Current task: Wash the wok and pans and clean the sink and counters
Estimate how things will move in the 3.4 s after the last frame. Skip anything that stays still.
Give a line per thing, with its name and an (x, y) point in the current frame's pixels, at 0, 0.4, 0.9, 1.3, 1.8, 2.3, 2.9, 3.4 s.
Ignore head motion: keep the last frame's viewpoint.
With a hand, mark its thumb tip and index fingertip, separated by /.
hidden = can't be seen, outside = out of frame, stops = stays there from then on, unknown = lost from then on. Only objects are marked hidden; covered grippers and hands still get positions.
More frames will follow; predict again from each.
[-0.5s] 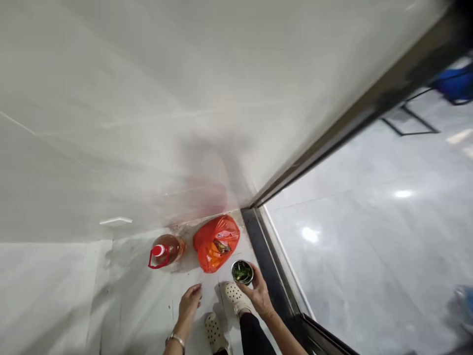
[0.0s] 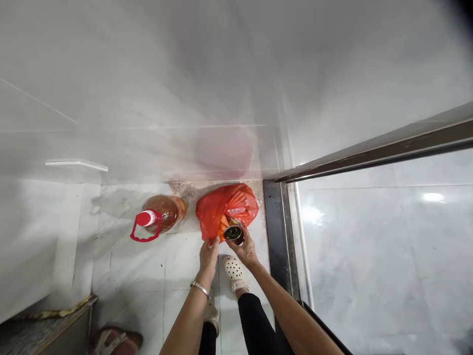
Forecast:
round metal sink strainer: (234, 235) (226, 218) (231, 215) (235, 217) (241, 229) (235, 220) (229, 209) hidden
red plastic trash bag: (223, 213) (225, 212) (226, 211) (225, 211) (226, 210) (225, 205) (225, 201) (224, 206)
right hand: (229, 240)/(237, 228) (223, 226)/(227, 210) (230, 222)/(231, 207) (231, 224)/(233, 208) (237, 241)/(246, 220) unknown

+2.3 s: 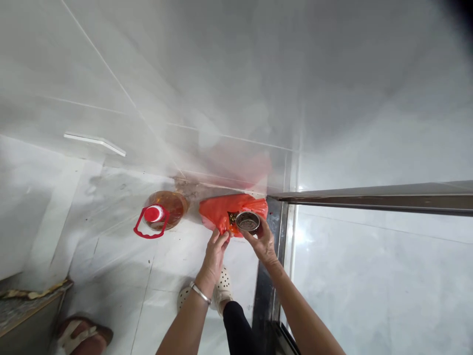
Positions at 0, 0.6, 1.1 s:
round metal sink strainer: (244, 232) (239, 220) hidden
left hand: (230, 233)/(229, 225) (220, 216)/(218, 212) (218, 228)/(217, 225)

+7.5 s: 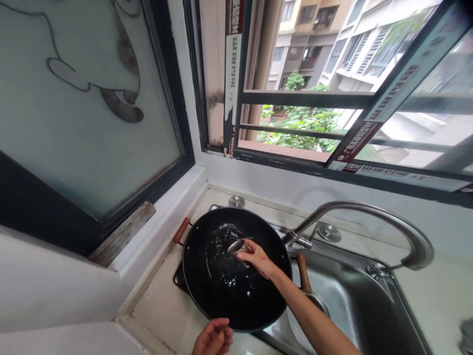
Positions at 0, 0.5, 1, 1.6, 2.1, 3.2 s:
round metal sink strainer: (236, 247) (244, 263) (245, 256) (244, 252) hidden (238, 249)
right hand: (238, 255)/(238, 241) (244, 279)/(245, 250) (244, 268)/(245, 247) (239, 268)/(237, 251) unknown

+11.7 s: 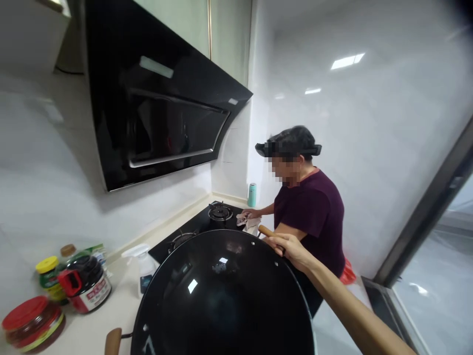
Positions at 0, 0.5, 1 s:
black wok with wooden handles: (222, 308) (224, 229) (224, 202)

